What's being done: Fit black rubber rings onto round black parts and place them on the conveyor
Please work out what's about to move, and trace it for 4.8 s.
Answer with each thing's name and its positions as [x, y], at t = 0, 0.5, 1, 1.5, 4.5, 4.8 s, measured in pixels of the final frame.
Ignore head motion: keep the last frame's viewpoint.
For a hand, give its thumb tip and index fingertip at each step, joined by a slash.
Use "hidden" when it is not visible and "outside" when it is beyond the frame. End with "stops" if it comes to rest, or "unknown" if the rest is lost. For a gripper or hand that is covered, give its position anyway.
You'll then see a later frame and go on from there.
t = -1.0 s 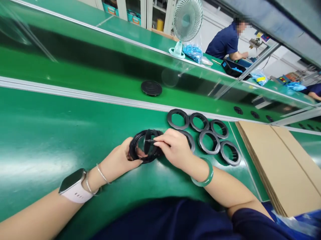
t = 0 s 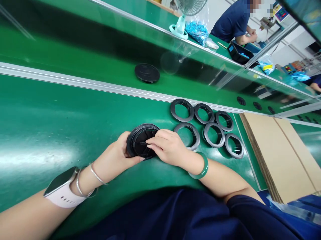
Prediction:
black rubber ring: [143, 141] [144, 142] [144, 143] [144, 144] [128, 130] [129, 130]
round black plastic disc: [144, 143] [146, 143] [146, 144] [146, 146] [145, 156] [145, 156]
left hand: [146, 156]/[138, 139] [145, 157]/[137, 141] [146, 158]/[138, 141] [145, 158]/[138, 141] [131, 147]/[120, 132] [131, 147]/[120, 132]
right hand: [149, 145]/[147, 144] [150, 145]/[149, 146] [149, 146]/[148, 145] [149, 148]/[148, 146] [147, 158]/[143, 157] [148, 158]/[142, 159]

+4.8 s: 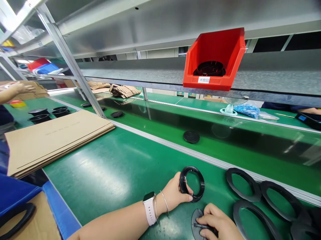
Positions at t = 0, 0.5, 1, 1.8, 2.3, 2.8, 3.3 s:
black rubber ring: [192, 184] [193, 184] [193, 185] [195, 186] [195, 186] [200, 192] [202, 198]
round black plastic disc: [201, 225] [201, 225] [201, 225] [201, 223] [202, 225] [215, 199] [207, 199]
left hand: [192, 202]/[185, 183] [193, 203]/[186, 184] [193, 204]/[186, 184] [194, 206]/[188, 187] [193, 206]/[188, 187] [201, 211]/[193, 193] [204, 218]/[194, 194]
right hand: [204, 230]/[197, 227] [204, 231]/[197, 226] outside/[192, 221] [201, 224]/[197, 218] [203, 224]/[201, 227] [219, 200]/[217, 200] [209, 205]/[207, 202]

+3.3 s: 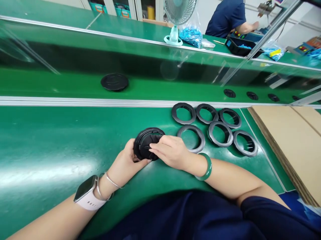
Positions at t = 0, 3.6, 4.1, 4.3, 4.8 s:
black rubber ring: [149, 144] [132, 153] [132, 155] [130, 155] [117, 151]
round black plastic disc: [150, 145] [132, 156] [132, 158] [130, 158] [117, 152]
left hand: [152, 159]/[142, 145] [153, 155]/[145, 138] [151, 153]/[144, 140] [151, 155]/[144, 140] [130, 144]/[131, 136]

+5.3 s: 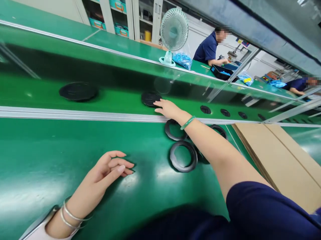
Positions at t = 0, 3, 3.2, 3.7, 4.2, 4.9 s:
black rubber ring: [151, 99] [140, 99] stops
round black plastic disc: [151, 99] [140, 99] stops
black rubber ring: [176, 129] hidden [144, 148] [145, 149] [146, 151] [146, 153]
round black plastic disc: [206, 109] [146, 150] [148, 151] [147, 151] [147, 152] [147, 154]
right hand: [157, 109]/[153, 102] [149, 151]/[147, 150] [149, 153]/[147, 154] [149, 152]/[147, 152] [150, 153]/[144, 144] [152, 145]/[156, 143]

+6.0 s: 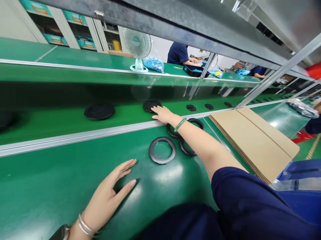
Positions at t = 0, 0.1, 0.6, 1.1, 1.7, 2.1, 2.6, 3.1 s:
black rubber ring: [162, 150] [162, 150] [148, 178] [130, 165] [132, 165] [128, 164] stops
round black plastic disc: [191, 107] [191, 107] [191, 107] [189, 107] [129, 157] [126, 165] [129, 165] [129, 167]
left hand: [134, 179]/[133, 160] [134, 179]/[133, 161] [138, 190]/[150, 179] [131, 177]/[130, 173] [133, 181]/[127, 170] [133, 179]/[123, 164] [134, 180]/[123, 165] [134, 180]/[122, 166]
right hand: [153, 117]/[151, 108] [156, 118]/[153, 109] [160, 143]/[156, 137] [188, 107]/[189, 107] [140, 151]/[138, 152] [131, 165]/[129, 165] [133, 164]/[131, 167] [132, 166]/[127, 165]

